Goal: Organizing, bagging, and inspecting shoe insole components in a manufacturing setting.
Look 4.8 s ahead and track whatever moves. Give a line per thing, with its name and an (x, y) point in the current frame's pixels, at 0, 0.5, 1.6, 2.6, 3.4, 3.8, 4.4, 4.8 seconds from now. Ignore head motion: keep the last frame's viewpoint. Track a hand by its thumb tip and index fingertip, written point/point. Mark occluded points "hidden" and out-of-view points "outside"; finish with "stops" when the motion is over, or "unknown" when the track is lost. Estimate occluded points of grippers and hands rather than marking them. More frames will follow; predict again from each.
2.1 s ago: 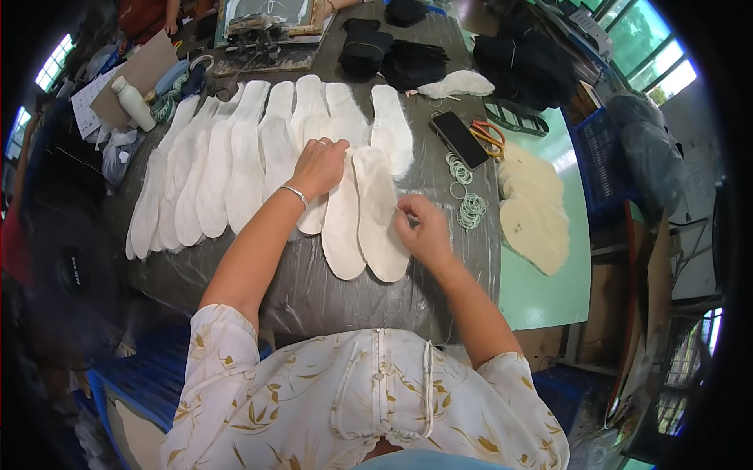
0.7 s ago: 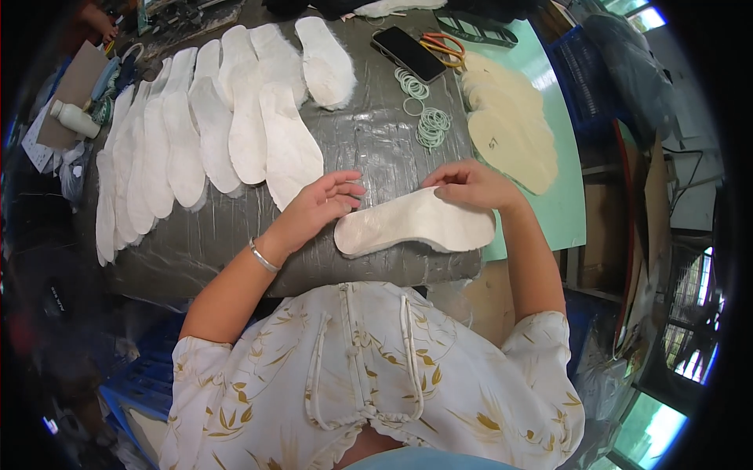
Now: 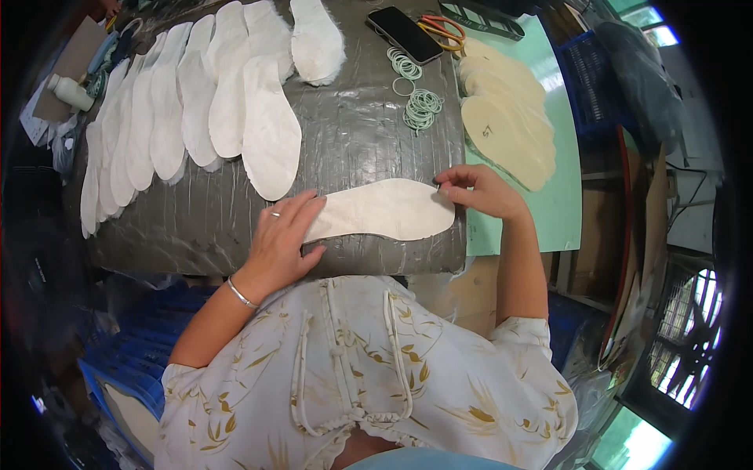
beige foam insole marked 5T: hidden hidden (115, 418) (125, 387) (39, 352) (65, 290) (355, 229) (370, 214)
left hand: (317, 248)/(322, 202) (264, 252)/(251, 221) (135, 431)/(136, 433) (174, 401)/(162, 410) (168, 400)/(150, 407) (117, 385)/(105, 366) (252, 246)/(249, 232) (258, 234)/(246, 211)
right hand: (444, 192)/(441, 182) (466, 190)/(458, 188) (286, 169)/(281, 152) (153, 386)/(146, 387) unknown

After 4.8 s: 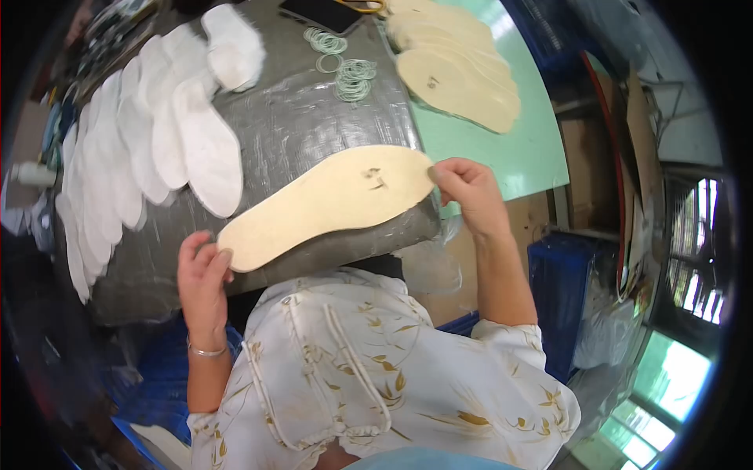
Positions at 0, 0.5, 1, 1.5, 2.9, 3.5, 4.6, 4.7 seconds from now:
beige foam insole marked 5T: (327, 202) (312, 220) (305, 229) (300, 229) (313, 188) (330, 188) (337, 196) (335, 196)
left hand: (224, 254)/(208, 234) (209, 256)/(194, 234) (209, 254)/(195, 236) (206, 254)/(191, 238) (212, 227)/(206, 220) (231, 230)/(224, 224) (254, 231)/(247, 229) (254, 231)/(248, 229)
right hand: (433, 173)/(428, 177) (419, 188)/(414, 193) (418, 188)/(412, 196) (420, 189)/(414, 193) (412, 166)/(409, 173) (416, 163)/(412, 168) (419, 157)/(420, 165) (418, 157)/(420, 163)

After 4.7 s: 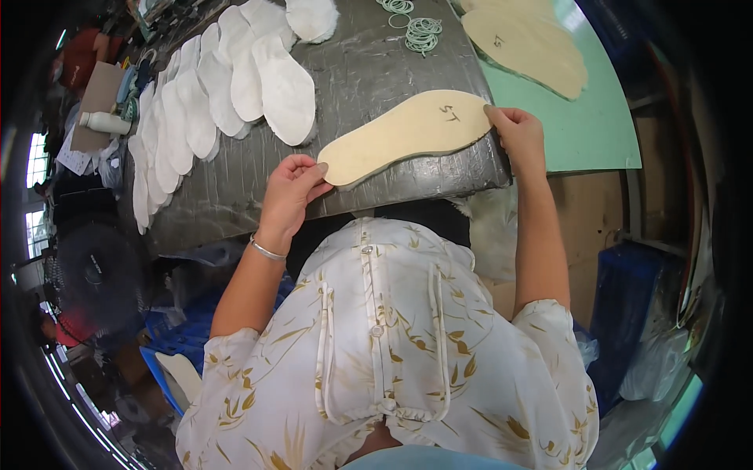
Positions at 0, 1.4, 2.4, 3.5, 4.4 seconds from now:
beige foam insole marked 5T: (404, 134) (385, 141) (374, 143) (378, 147) (375, 120)
left hand: (321, 164)/(316, 163) (337, 174)/(337, 162) (333, 177)/(327, 166) (334, 177)/(323, 159) (320, 170)/(311, 122)
right hand: (487, 109)/(491, 119) (380, 185)/(340, 126) (369, 176)/(335, 133) (362, 189)/(333, 148) (454, 114)/(440, 93)

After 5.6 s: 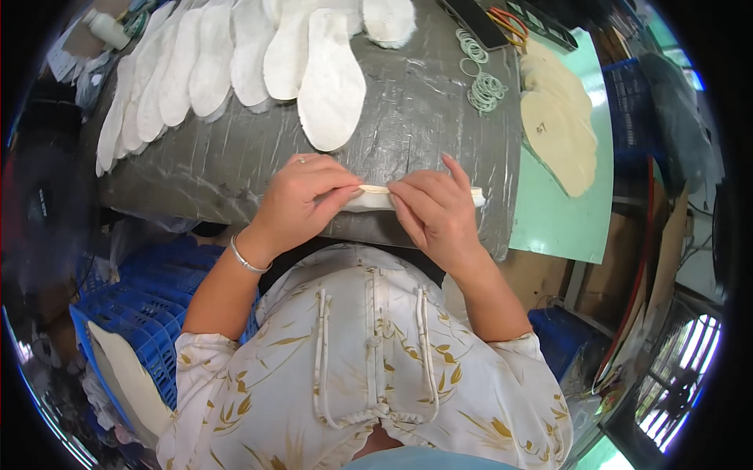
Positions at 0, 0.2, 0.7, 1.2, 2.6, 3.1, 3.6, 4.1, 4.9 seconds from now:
white fleece insole: (382, 201) (393, 205) (392, 205) (394, 200) (409, 202) (404, 198) (388, 204) (380, 197) (456, 125)
beige foam insole marked 5T: (382, 189) (394, 194) (395, 192) (396, 192) (412, 194) (408, 189) (386, 194) (382, 183) (447, 116)
left hand: (352, 196)/(355, 186) (346, 194)/(349, 187) (344, 194)/(346, 187) (423, 205)/(436, 184) (429, 197)/(433, 190) (443, 198)/(448, 188) (399, 200)/(400, 162) (333, 190)/(338, 178) (401, 218)/(394, 123)
right hand: (400, 200)/(398, 187) (425, 201)/(424, 184) (436, 202)/(434, 187) (449, 205)/(453, 196) (465, 199)/(468, 186) (463, 203)/(466, 189) (468, 203)/(467, 193) (472, 201)/(471, 186) (473, 122)/(459, 96)

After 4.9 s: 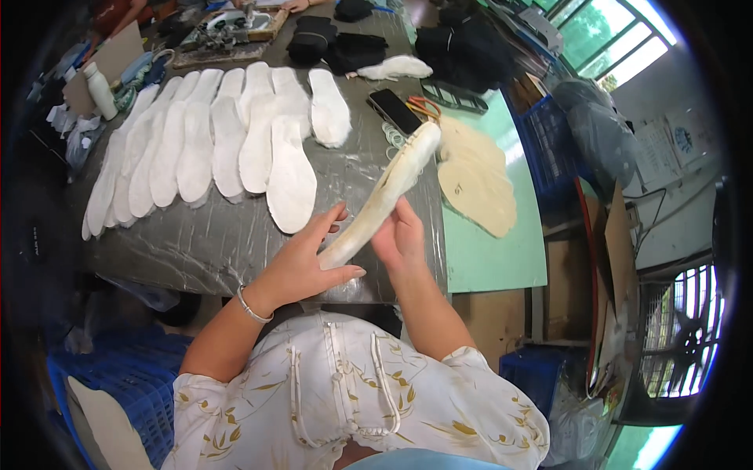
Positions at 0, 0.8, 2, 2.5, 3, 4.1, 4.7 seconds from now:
white fleece insole: (384, 200) (380, 227) (390, 239) (403, 224) (470, 208) hidden hidden
beige foam insole marked 5T: (376, 194) (389, 215) (436, 229) (419, 224) (464, 208) (467, 192) (467, 192)
white fleece insole: (289, 174) (289, 174) (289, 174) (289, 174) (289, 174) (290, 162) (294, 132)
left hand: (353, 270)/(340, 204) (382, 215)/(389, 201) (366, 228)/(374, 219) (398, 186)/(388, 183) (358, 239)/(357, 225) (267, 212)/(265, 194) (262, 197)/(262, 187)
right hand: (397, 196)/(386, 178) (392, 207)/(376, 192) (449, 227)/(449, 184) (391, 255)/(401, 216) (487, 231)/(483, 217) (321, 169)/(325, 173) (321, 108)/(321, 115)

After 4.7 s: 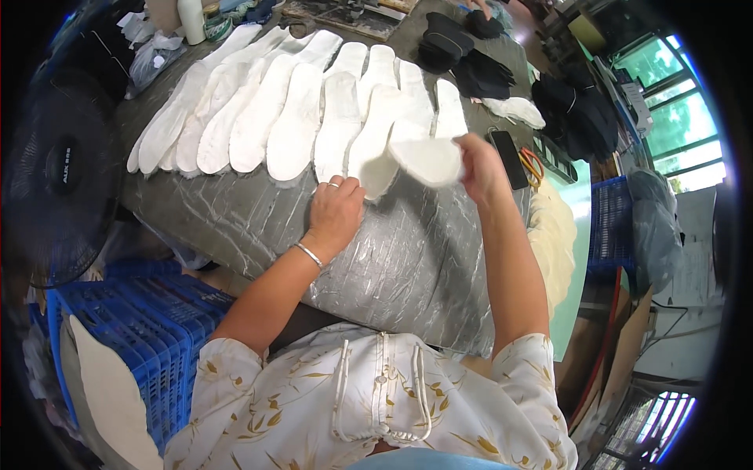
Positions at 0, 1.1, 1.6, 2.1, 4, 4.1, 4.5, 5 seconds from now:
white fleece insole: (424, 155) (423, 106) (460, 65) (428, 272) (437, 276) (435, 274) (428, 273) (428, 273)
left hand: (356, 202)/(361, 192) (413, 154)/(421, 142) (413, 159)/(415, 151) (365, 242)/(376, 218) (362, 263)/(378, 223) (361, 263)/(376, 223) (341, 281)/(338, 232) (148, 391)/(130, 389)
right hand: (455, 138)/(452, 145) (454, 92)/(444, 92) (493, 54)/(478, 44) (481, 273)/(482, 276) (493, 295)/(487, 290) (495, 295)/(489, 288) (515, 289)/(514, 278) (399, 299)/(390, 288)

